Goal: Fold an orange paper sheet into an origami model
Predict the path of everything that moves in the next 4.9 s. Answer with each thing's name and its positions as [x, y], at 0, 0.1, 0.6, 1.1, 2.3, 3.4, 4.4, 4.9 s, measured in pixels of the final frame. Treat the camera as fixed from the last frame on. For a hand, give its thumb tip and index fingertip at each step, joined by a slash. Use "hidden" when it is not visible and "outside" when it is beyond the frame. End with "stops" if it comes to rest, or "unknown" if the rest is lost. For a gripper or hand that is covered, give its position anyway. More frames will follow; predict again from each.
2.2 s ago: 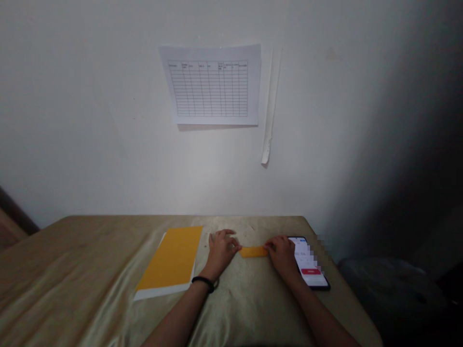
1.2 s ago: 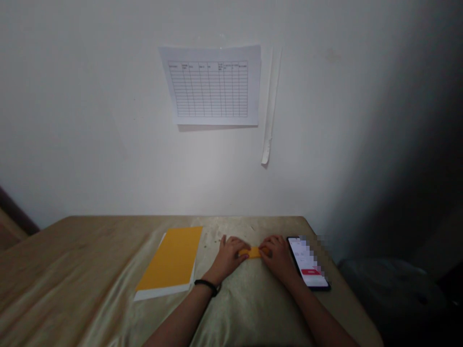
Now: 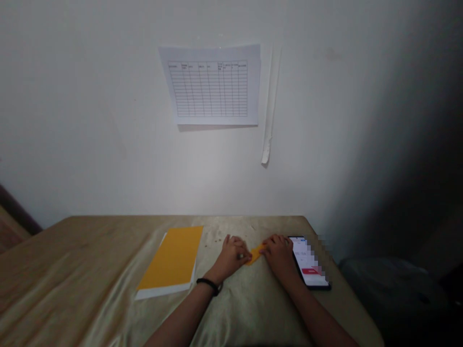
left hand: [251, 258]/[252, 259] [251, 259]/[254, 256] [255, 268]/[258, 258] [256, 268]/[260, 254] [256, 270]/[261, 250] [260, 273]/[258, 248] [260, 273]/[258, 247] [259, 263]/[253, 242]
right hand: [264, 248]/[262, 246] [263, 247]/[264, 247] [262, 248]/[258, 246] [263, 260]/[263, 262] [265, 249]/[263, 250] [264, 263]/[264, 265] [262, 248]/[261, 246] [265, 250]/[263, 251]

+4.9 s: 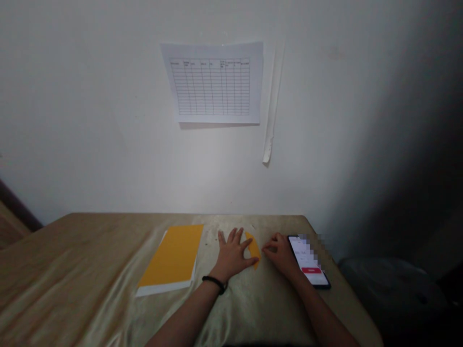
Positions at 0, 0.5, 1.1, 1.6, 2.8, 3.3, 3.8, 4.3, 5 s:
right hand: [265, 249]/[263, 249] [262, 254]/[261, 255] [262, 253]/[261, 254] [260, 249]/[259, 247] [261, 246]/[258, 241] [260, 248]/[257, 241] [264, 241]/[263, 234] [266, 243]/[262, 237] [260, 249]/[257, 251]

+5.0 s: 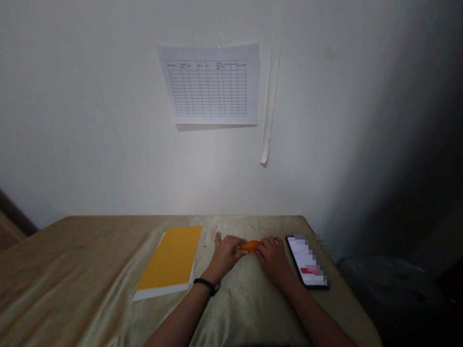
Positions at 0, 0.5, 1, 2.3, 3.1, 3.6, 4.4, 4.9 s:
left hand: [247, 252]/[247, 244] [244, 251]/[248, 251] [244, 253]/[250, 247] [238, 249]/[247, 248] [249, 250]/[251, 247] [248, 250]/[250, 240] [242, 247]/[249, 241] [240, 244]/[244, 246]
right hand: [258, 250]/[256, 252] [257, 252]/[253, 251] [257, 252]/[255, 254] [261, 245]/[257, 243] [263, 248]/[258, 247] [257, 252]/[251, 249] [256, 254]/[248, 249] [252, 256]/[248, 256]

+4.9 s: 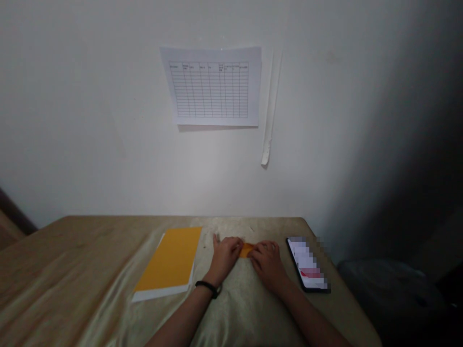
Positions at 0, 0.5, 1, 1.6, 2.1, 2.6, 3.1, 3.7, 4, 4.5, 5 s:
orange origami paper boat: [246, 251] [246, 250] [247, 249] [249, 247] [252, 242] [251, 243] [255, 239] [254, 242] stops
left hand: [240, 246]/[244, 248] [240, 246]/[244, 249] [239, 246]/[244, 248] [247, 251]/[249, 247] [242, 246]/[244, 245] [246, 246]/[246, 245] [253, 250]/[252, 247] [254, 249]/[249, 241] [254, 248]/[251, 245] [254, 248]/[252, 249] [254, 249]/[253, 252]
right hand: [252, 258]/[248, 258] [251, 256]/[246, 252] [257, 256]/[248, 249] [260, 251]/[252, 248] [264, 249]/[262, 231] [256, 250]/[255, 246] [255, 248]/[256, 245] [258, 246]/[261, 239] [256, 247]/[257, 243] [258, 248]/[256, 252] [259, 249]/[257, 252]

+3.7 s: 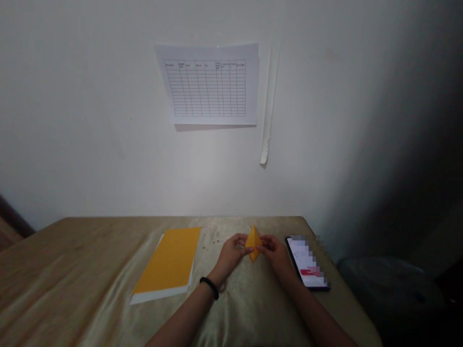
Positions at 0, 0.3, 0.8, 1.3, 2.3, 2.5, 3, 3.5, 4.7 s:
left hand: [254, 249]/[249, 240] [254, 247]/[251, 245] [254, 247]/[252, 249] [253, 249]/[253, 251] [254, 249]/[252, 250] [253, 249]/[250, 250] [253, 250]/[250, 251] [251, 248]/[250, 249] [246, 245]/[245, 244]
right hand: [257, 246]/[260, 239] [256, 247]/[257, 243] [258, 248]/[256, 251] [259, 249]/[257, 251] [258, 247]/[255, 249] [259, 246]/[257, 248] [259, 247]/[256, 249] [260, 246]/[257, 248] [263, 239]/[261, 234]

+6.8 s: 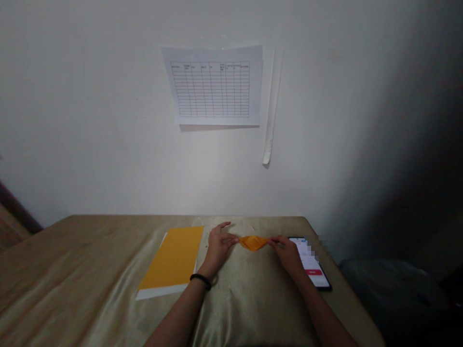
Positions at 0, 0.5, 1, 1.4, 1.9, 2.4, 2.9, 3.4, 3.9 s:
orange origami paper boat: [253, 243] [259, 236] [286, 224] stops
right hand: [270, 241]/[269, 241] [275, 234]/[275, 235] [301, 228]/[301, 228] [304, 230]/[305, 230] [304, 229]/[307, 228] [270, 237]/[268, 226] [259, 251]/[257, 238] stops

